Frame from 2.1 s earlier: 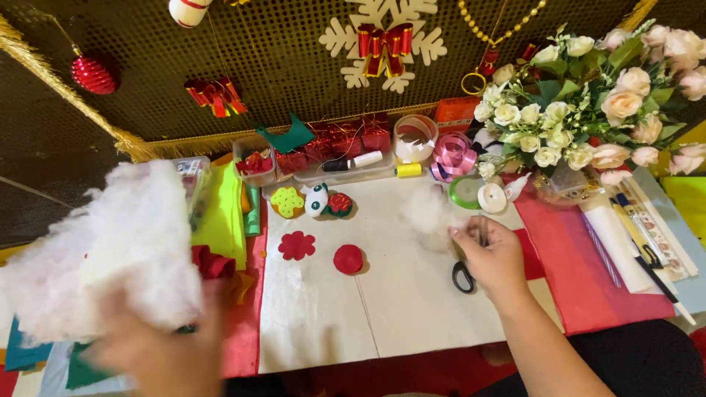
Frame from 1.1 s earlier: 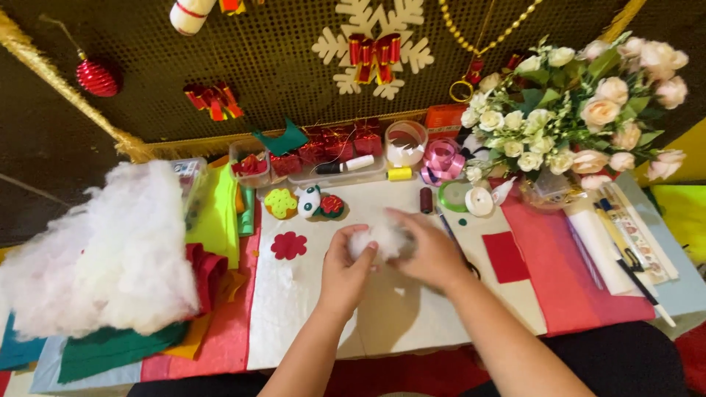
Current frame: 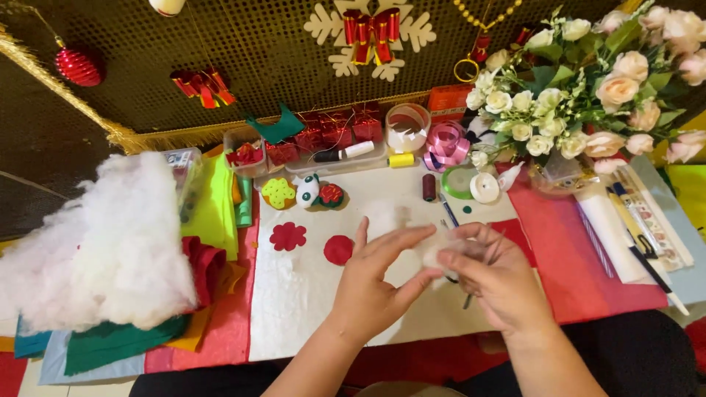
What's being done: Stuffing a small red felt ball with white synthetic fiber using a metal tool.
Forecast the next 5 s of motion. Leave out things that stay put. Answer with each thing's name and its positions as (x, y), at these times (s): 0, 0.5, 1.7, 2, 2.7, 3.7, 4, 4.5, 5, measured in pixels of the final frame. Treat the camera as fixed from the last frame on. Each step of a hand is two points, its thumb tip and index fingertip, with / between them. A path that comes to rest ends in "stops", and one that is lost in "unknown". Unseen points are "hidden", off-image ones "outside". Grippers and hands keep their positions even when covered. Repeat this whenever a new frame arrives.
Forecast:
metal tweezers: (477, 276) (464, 283) (452, 288) (449, 290) (438, 298) (443, 309) (438, 316) (483, 292) (477, 299)
small wad of white fiber: (443, 251) (416, 253) (408, 275) (379, 267) (405, 293) (401, 304) (408, 313) (440, 279) (424, 282)
left hand: (440, 275)/(433, 233) (407, 261)/(417, 235) (413, 283)/(419, 265) (384, 269)/(381, 261) (413, 301)/(412, 283) (401, 301)/(426, 296) (407, 312)/(427, 317) (347, 272)/(334, 226) (346, 261)/(344, 237)
right hand: (445, 257)/(450, 240) (452, 285)/(423, 250) (427, 298)/(414, 270) (447, 302)/(446, 276) (438, 309)/(432, 294) (451, 316)/(446, 298) (444, 325)/(436, 308) (476, 305)/(468, 289) (454, 302)/(451, 290)

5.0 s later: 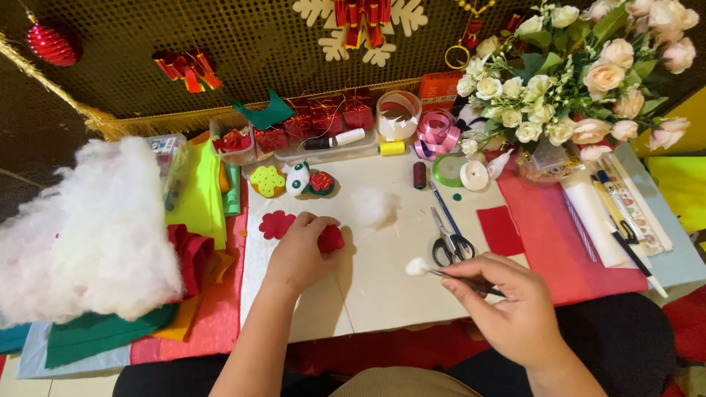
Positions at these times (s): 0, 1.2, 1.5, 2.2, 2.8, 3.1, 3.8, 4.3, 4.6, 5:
small red felt ball: (330, 238) (387, 308) (393, 308) (386, 305) (432, 307) (411, 320) (343, 272) (334, 255) (364, 271) (337, 272)
metal tweezers: (469, 282) hidden hidden (489, 311) (483, 279) (471, 291) (442, 224) (419, 208) (424, 237) (421, 261)
larger tuft of white fiber: (374, 207) (374, 207) (374, 207) (374, 207) (374, 207) (374, 207) (374, 207) (381, 211) (384, 235) (363, 251)
left hand: (338, 249)/(336, 226) (399, 308)/(407, 279) (395, 304)/(402, 275) (374, 290)/(388, 260) (390, 329)/(378, 265) (423, 354)/(398, 284) (361, 284)/(341, 242) (348, 271)/(350, 249) (384, 288)/(399, 251) (359, 288)/(377, 249)
right hand: (446, 286)/(444, 274) (422, 316)/(411, 292) (429, 313)/(418, 289) (449, 330)/(449, 282) (433, 317)/(429, 279) (416, 335)/(415, 279) (420, 232)/(431, 207) (403, 218)/(393, 221) (397, 247)/(406, 234) (426, 260)/(413, 254)

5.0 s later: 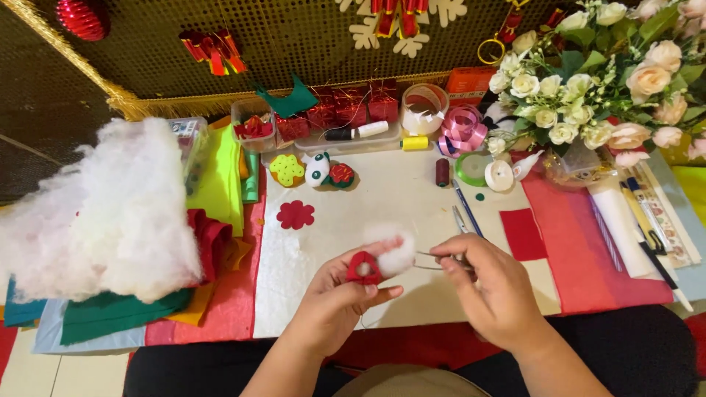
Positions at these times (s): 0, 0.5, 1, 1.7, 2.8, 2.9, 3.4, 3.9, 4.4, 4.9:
small red felt ball: (364, 269) (393, 315) (372, 292) (383, 297) (398, 324) (399, 325) (391, 316) (401, 346) (396, 373) (392, 383)
metal tweezers: (443, 261) (456, 278) (463, 276) (446, 284) (477, 306) (479, 307) (447, 292) (475, 332) (482, 332) (474, 336)
larger tuft of white fiber: (390, 249) (410, 272) (402, 274) (419, 286) (422, 288) (422, 287) (428, 296) (425, 300) (447, 356) (460, 378)
left hand: (379, 286)/(397, 247) (400, 328)/(429, 262) (389, 312)/(411, 264) (392, 324)/(422, 263) (406, 345)/(442, 290) (403, 345)/(441, 291) (390, 344)/(430, 274) (406, 354)/(452, 306) (380, 396)/(456, 365) outside/(454, 378)
right hand: (449, 261)/(435, 253) (437, 276)/(442, 272) (447, 282)/(435, 260) (442, 294)/(443, 270) (453, 298)/(445, 286) (456, 297)/(448, 293) (454, 303)/(459, 284) (449, 303)/(440, 322) (450, 316)/(440, 329) (462, 341)/(453, 351)

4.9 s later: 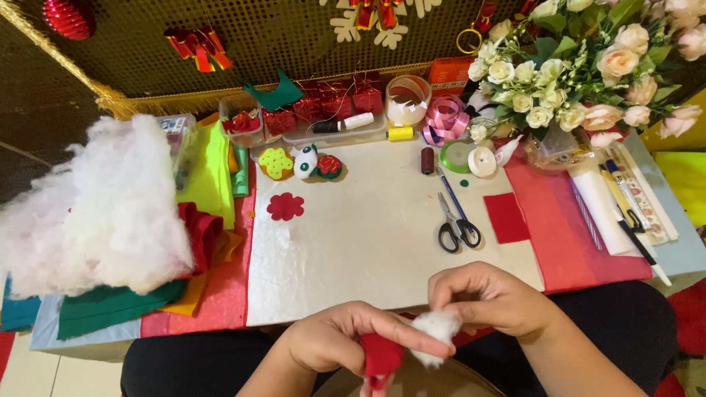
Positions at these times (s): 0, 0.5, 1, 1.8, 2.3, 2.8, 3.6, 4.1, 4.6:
small red felt ball: (381, 356) (377, 318) (379, 310) (376, 308) (376, 321) (380, 348) (377, 324) (375, 307) (372, 328)
metal tweezers: (459, 310) (447, 312) (467, 295) (484, 275) (454, 343) (450, 324) (448, 290) (424, 292) (455, 290)
larger tuft of white fiber: (435, 334) (418, 304) (415, 287) (429, 296) (398, 301) (412, 322) (412, 315) (419, 324) (421, 286)
left hand: (357, 376)/(439, 349) (365, 345)/(423, 281) (376, 340)/(417, 273) (410, 314)/(412, 273) (401, 302)/(416, 290) (411, 323)/(422, 330) (421, 311)/(421, 292) (411, 319)/(426, 314) (428, 318)/(395, 292)
right hand: (446, 313)/(439, 326) (461, 323)/(456, 309) (471, 306)/(463, 284) (444, 295)/(455, 285) (422, 336)/(409, 301) (408, 332)/(400, 309) (415, 304)/(422, 310) (419, 331)/(395, 311) (431, 277)/(436, 286)

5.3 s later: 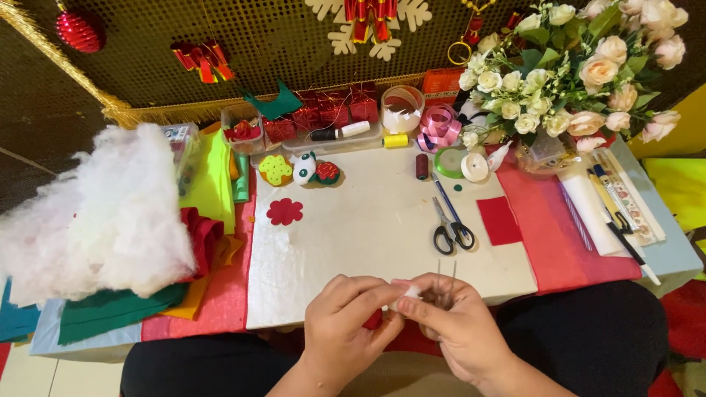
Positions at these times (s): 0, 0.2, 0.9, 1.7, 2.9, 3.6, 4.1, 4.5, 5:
small red felt ball: (373, 320) (363, 305) (382, 323) (385, 316) (375, 300) (381, 309) (371, 301) (382, 309) (392, 315)
metal tweezers: (445, 287) (468, 282) (470, 338) (468, 364) (504, 338) (458, 299) (484, 326) (463, 324) (471, 317)
larger tuft of white fiber: (408, 291) (420, 287) (413, 332) (418, 329) (412, 310) (406, 305) (395, 304) hidden hidden
left hand: (397, 299)/(401, 289) (412, 322)/(389, 268) (401, 338)/(396, 302) (408, 326)/(411, 306) (394, 304)/(402, 292) (403, 311)/(409, 296) (379, 288)/(394, 293) (392, 295)/(407, 301) (419, 351)/(404, 292)
right hand: (402, 301)/(408, 297) (425, 288)/(432, 290) (406, 343)/(408, 334) (423, 329)/(465, 350) (507, 330)/(485, 320) (446, 295)/(427, 298) (469, 319)/(457, 309) (436, 317)/(424, 306) (453, 311)/(437, 308)

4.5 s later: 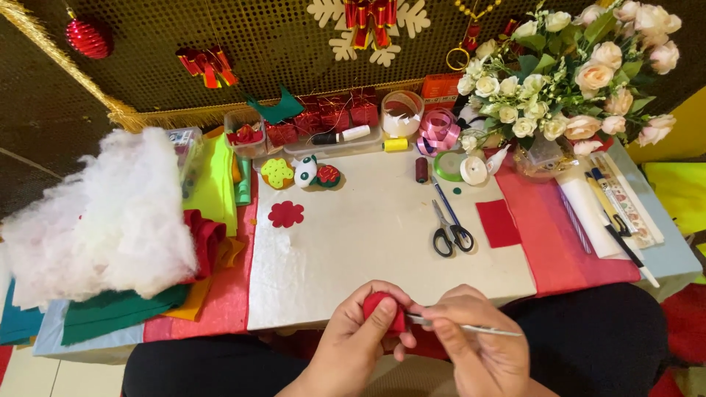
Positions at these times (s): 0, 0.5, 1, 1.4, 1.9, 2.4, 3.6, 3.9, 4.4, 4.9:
small red felt ball: (383, 312) (393, 318) (400, 331) (399, 331) (397, 327) (394, 325) (400, 363) (401, 359) (401, 353) (415, 361)
metal tweezers: (463, 326) (471, 319) (470, 319) (476, 305) (476, 294) (492, 311) (486, 368) (485, 377) (521, 364) (466, 344)
left hand: (393, 299)/(408, 305) (420, 353)/(405, 295) (408, 343)/(415, 315) (423, 368)/(406, 307) (416, 351)/(419, 316) (404, 341)/(426, 311) (372, 355)/(430, 374) (368, 347)/(435, 380) (370, 341)/(430, 350) (378, 323)/(430, 396)
right hand: (436, 319)/(425, 309) (454, 314)/(437, 311) (452, 315)/(434, 316) (473, 298)/(456, 301) (476, 287)/(461, 291) (499, 307)/(477, 305) (460, 379)/(435, 372) (449, 382)/(428, 363) (499, 363)/(477, 362) (413, 378)/(401, 336)

